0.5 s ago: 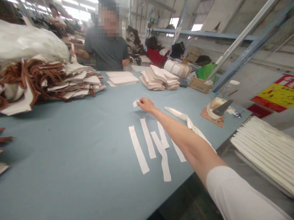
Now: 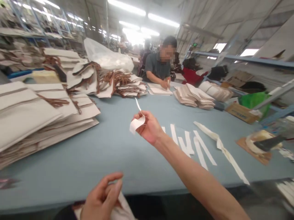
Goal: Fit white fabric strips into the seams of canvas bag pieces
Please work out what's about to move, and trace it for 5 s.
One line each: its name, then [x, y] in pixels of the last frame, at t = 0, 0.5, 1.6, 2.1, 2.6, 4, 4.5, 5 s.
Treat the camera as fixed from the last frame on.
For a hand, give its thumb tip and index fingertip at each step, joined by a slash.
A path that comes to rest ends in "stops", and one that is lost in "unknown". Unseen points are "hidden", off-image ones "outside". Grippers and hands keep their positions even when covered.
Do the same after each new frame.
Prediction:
white fabric strip: [138, 122] [122, 189] outside outside outside outside outside outside
right hand: [138, 110]/[141, 114] [122, 170]/[128, 180] [188, 199]/[178, 193] unknown

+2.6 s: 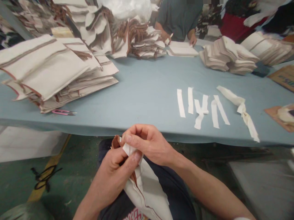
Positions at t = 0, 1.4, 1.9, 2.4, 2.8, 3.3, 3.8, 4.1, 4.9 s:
cream canvas bag piece with brown trim: [145, 188] hidden [116, 168] [112, 166] [124, 176] [131, 174] [134, 173] [132, 169] [115, 173]
white fabric strip: [131, 150] [123, 148] [116, 143] [122, 142] [128, 148] [137, 150] [136, 146] [137, 148] [124, 159]
right hand: [118, 136]/[126, 142] [160, 158]/[147, 156] [141, 151]/[126, 145] [123, 144]/[128, 147] [122, 143]/[114, 138] [128, 139]/[126, 144] [124, 150]/[134, 150] [131, 148]/[139, 150] [126, 179]/[131, 184]

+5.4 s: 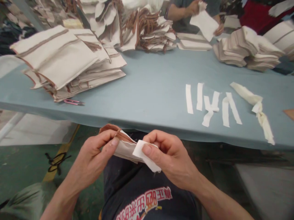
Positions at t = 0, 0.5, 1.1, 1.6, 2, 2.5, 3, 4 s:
cream canvas bag piece with brown trim: [123, 149] [125, 144] [130, 148] [131, 149] stops
white fabric strip: [146, 155] [134, 153] [130, 139] [139, 142] [139, 141] [135, 139] [134, 138] [143, 155]
left hand: [122, 138]/[127, 147] [121, 134]/[131, 141] [125, 136]/[135, 138] [128, 136]/[136, 138] [132, 136]/[137, 139] [131, 136]/[132, 144] [130, 138]/[132, 141] [126, 143]/[131, 149]
right hand: [136, 150]/[143, 155] [124, 152]/[131, 163] [132, 133]/[132, 142] [134, 133]/[137, 139] [134, 131]/[135, 135] [133, 131]/[133, 135] [131, 131]/[133, 135] [131, 139]/[135, 140]

